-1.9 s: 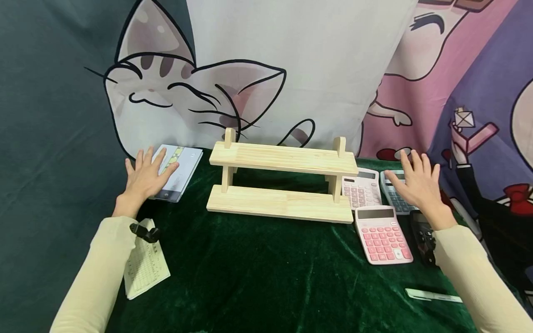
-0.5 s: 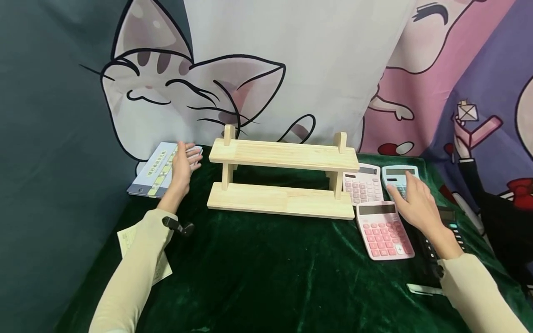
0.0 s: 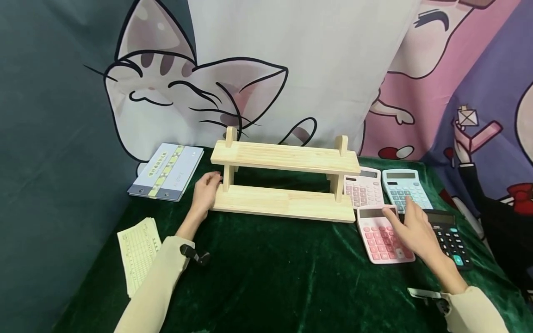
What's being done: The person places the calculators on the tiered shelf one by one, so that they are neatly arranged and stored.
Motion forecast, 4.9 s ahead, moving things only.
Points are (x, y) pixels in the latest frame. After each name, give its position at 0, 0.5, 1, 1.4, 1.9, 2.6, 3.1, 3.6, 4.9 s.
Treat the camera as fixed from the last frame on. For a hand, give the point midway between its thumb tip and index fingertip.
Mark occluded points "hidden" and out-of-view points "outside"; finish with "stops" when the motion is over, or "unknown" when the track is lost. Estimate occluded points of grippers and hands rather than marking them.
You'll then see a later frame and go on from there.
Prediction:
pink calculator with bright pink keys: (385, 235) (385, 235) (385, 235) (381, 232) (387, 229) (393, 222) (378, 208) (347, 201) (265, 163)
left hand: (216, 173) (220, 183) stops
right hand: (399, 204) (392, 219) (380, 231) (378, 230) (383, 228) (388, 218) (373, 205) (338, 201) (262, 170)

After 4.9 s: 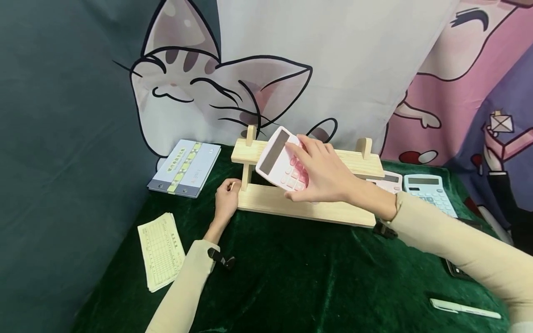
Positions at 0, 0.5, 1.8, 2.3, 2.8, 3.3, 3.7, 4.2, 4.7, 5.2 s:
pink calculator with bright pink keys: (287, 164) (284, 152) (280, 150) (280, 150) (278, 148) (271, 148) stops
right hand: (285, 170) (279, 155) (283, 156) (287, 165) (279, 164) (270, 165) (270, 167) (271, 167) (307, 170) (350, 184)

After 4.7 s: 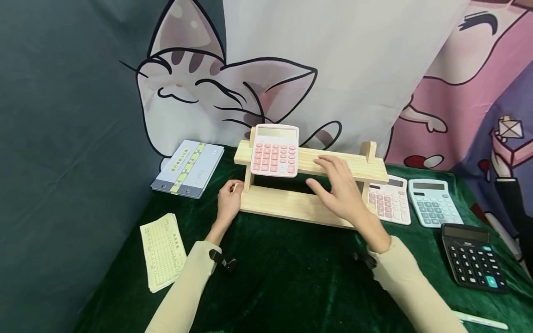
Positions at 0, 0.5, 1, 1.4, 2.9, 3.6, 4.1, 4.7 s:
black calculator: (474, 257) (474, 257) (474, 257) (474, 257) hidden (470, 251) (462, 242) (445, 209)
right hand: (310, 172) (354, 188) (386, 193) (414, 197) unknown

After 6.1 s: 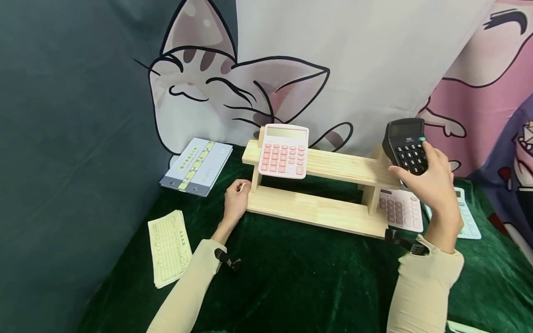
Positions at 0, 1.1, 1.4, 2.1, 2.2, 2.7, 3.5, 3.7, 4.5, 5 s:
black calculator: (411, 151) (364, 155) (358, 161) stops
right hand: (412, 153) (362, 158) (358, 163) (358, 174) (359, 176) (355, 175) (348, 173) (347, 174) (366, 166) (433, 166)

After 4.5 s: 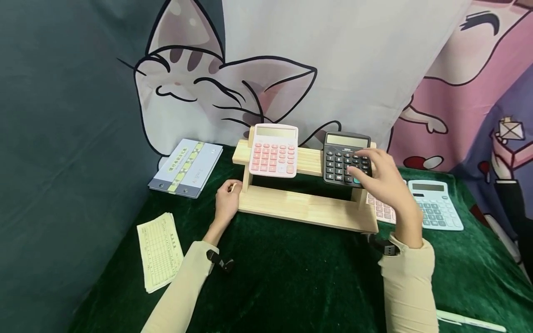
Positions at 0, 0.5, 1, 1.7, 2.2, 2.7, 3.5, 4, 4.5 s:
light blue calculator: (436, 204) (436, 204) (436, 204) (436, 204) (434, 205) (433, 205) (438, 202) (448, 196) (450, 184)
right hand: (354, 163) (417, 161) (435, 174) (442, 193) (437, 206) (436, 205) (441, 204) (452, 198) (451, 183)

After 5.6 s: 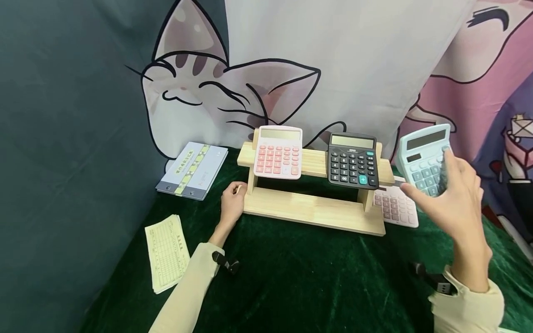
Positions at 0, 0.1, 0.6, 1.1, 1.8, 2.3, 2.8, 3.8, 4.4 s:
light blue calculator: (429, 165) (425, 164) (390, 176) (303, 213) (297, 210) (301, 208) (302, 210) (287, 206) (281, 203)
right hand: (430, 166) (424, 167) (386, 180) (301, 216) (295, 216) (298, 215) (317, 222) (299, 221) (289, 220)

